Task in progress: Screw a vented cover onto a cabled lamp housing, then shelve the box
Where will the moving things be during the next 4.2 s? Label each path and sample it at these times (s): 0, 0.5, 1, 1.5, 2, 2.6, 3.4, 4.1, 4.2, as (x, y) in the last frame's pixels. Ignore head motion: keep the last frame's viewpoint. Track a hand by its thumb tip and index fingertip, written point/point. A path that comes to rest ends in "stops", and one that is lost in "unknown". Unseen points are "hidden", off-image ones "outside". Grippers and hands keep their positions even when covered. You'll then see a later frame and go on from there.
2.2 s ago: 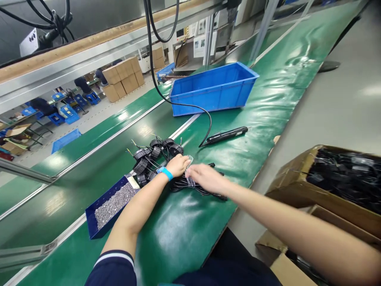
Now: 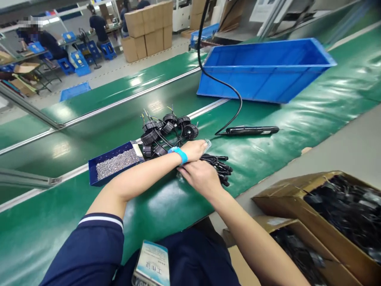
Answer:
bundle of black cabled lamp housings: (186, 151) (188, 156) (190, 158) (187, 158) (189, 158) (188, 157) (183, 155) stops
clear plastic tie strip: (205, 146) (203, 173) (199, 164) (195, 163) (196, 161) hidden hidden (187, 164) (187, 164)
left hand: (208, 145)/(204, 152) (208, 145)/(199, 149) (196, 164)/(194, 164) (189, 170)/(184, 182) (192, 157)/(186, 168) (194, 164)/(193, 170) (187, 165)/(184, 170) (183, 168)/(174, 180) (182, 167)/(173, 180)
right hand: (182, 167)/(186, 171) (200, 155)/(200, 155) (197, 155)/(198, 156) (207, 130)/(207, 147) (206, 140)/(207, 157) (195, 157)/(189, 157) (190, 157)/(193, 161) (188, 153)/(196, 156) (188, 153)/(196, 156)

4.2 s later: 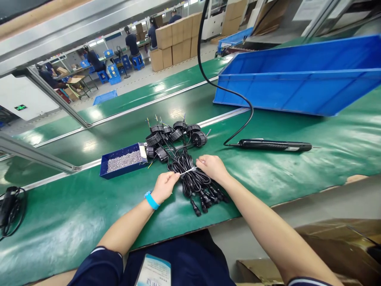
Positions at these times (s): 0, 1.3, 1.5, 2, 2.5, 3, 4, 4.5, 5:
bundle of black cabled lamp housings: (183, 163) (185, 164) (185, 163) (186, 162) (186, 162) (185, 162) (182, 159) (345, 131) hidden
clear plastic tie strip: (188, 171) (193, 168) (193, 168) (191, 166) (189, 167) (188, 168) (187, 163) hidden hidden
left hand: (179, 172)/(170, 183) (189, 165)/(191, 164) (188, 165)/(188, 166) (191, 162)/(181, 166) (186, 168)/(192, 162) (186, 167)/(184, 166) (177, 194)/(174, 188) (177, 196)/(176, 193) outside/(341, 283)
right hand: (193, 161)/(201, 165) (200, 169)/(196, 169) (200, 167)/(198, 167) (195, 166)/(194, 167) (190, 163)/(185, 165) (187, 164)/(187, 165) (187, 172)/(189, 147) unknown

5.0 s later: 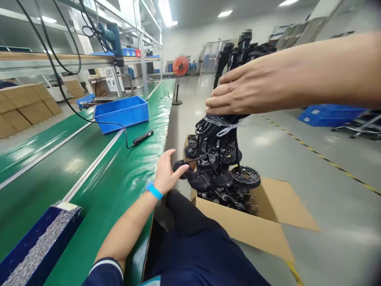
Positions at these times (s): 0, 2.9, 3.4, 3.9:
bundle of black cabled lamp housings: (221, 143) (214, 168) (233, 176) (243, 180)
left hand: (186, 165)/(177, 151) (222, 181)/(216, 173) (168, 169)/(163, 161) (169, 167)/(165, 161)

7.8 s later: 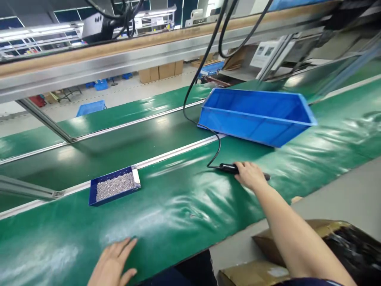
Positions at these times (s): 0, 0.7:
black electric screwdriver: (243, 171) (258, 190)
left hand: (140, 269)/(146, 242) (247, 260)/(248, 273)
right hand: (233, 163)/(235, 165) (290, 209)/(242, 200)

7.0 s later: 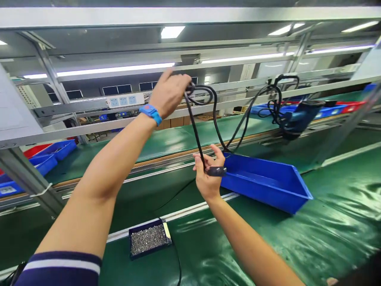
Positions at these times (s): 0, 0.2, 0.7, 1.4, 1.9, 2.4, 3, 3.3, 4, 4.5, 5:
black power adapter with cord: (182, 83) (188, 69) (159, 234) (174, 272) (154, 239) (130, 224) (149, 251) (163, 265) (127, 277) outside outside
left hand: (182, 89)/(190, 85) (192, 71)/(199, 70) (168, 192)/(159, 190) (178, 260)/(178, 236) (145, 224)/(152, 218) (120, 211)/(135, 200) (147, 232)/(165, 223) (164, 249)/(169, 235) (131, 264)/(131, 243) outside outside
right hand: (197, 158)/(211, 147) (213, 162)/(266, 154) (181, 220)/(187, 215) (173, 242)/(170, 232) (192, 234)/(185, 215) (201, 240)/(199, 241) (188, 230)/(181, 223) (166, 238)/(161, 224) outside/(132, 244) (171, 254)/(177, 246) (173, 237)/(177, 239)

